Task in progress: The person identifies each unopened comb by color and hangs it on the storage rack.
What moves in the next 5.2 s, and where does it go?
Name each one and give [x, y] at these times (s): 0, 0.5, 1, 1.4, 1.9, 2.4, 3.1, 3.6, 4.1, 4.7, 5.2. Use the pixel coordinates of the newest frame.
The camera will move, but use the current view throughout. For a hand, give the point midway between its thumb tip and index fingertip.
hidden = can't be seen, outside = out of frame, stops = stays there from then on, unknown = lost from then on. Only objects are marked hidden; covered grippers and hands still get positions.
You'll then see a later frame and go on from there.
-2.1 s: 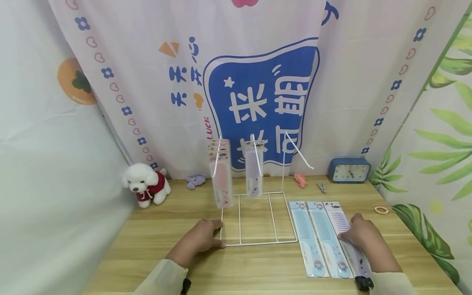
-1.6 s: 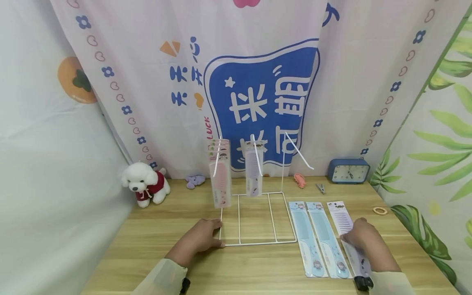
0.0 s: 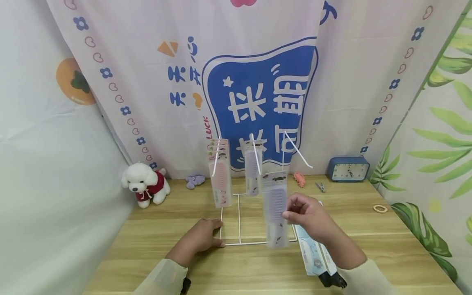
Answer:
packaged purple comb: [276, 210] [264, 210] [262, 201] [257, 185] [255, 177] stops
packaged light blue comb: [324, 232] [324, 232] [324, 232] [324, 232] [324, 232] [324, 232] [328, 238] [337, 237] [346, 227] [336, 198] [312, 205]
right hand: [278, 212] [266, 211] [262, 198] [257, 183] [254, 179] [258, 177] [314, 221] [332, 232] [341, 216] [329, 204] [310, 210]

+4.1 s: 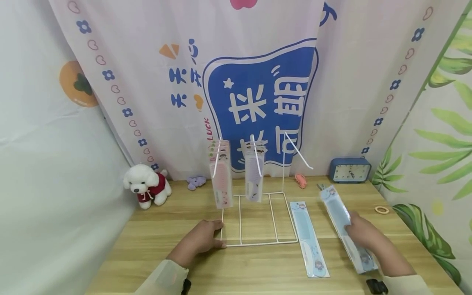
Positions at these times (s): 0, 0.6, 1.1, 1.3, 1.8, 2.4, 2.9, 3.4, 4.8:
packaged light blue comb: [347, 228] [335, 198] [311, 205] [311, 205] [305, 198] [292, 176] [287, 167] stops
packaged light blue comb: [308, 238] [308, 238] [308, 238] [308, 238] [308, 238] [308, 238] [308, 238] [308, 238] [324, 240]
right hand: [342, 217] [330, 205] [311, 211] [310, 211] [304, 201] [290, 179] [285, 173] [286, 172] [319, 237]

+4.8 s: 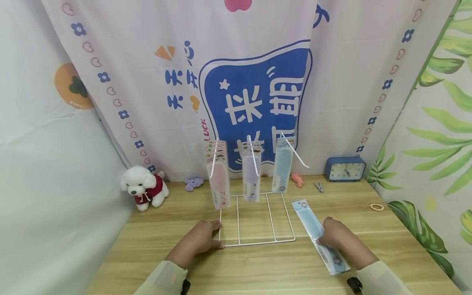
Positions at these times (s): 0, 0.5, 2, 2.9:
packaged light blue comb: [319, 235] [324, 226] [304, 200] hidden
right hand: [316, 235] [324, 220] [305, 210] unknown

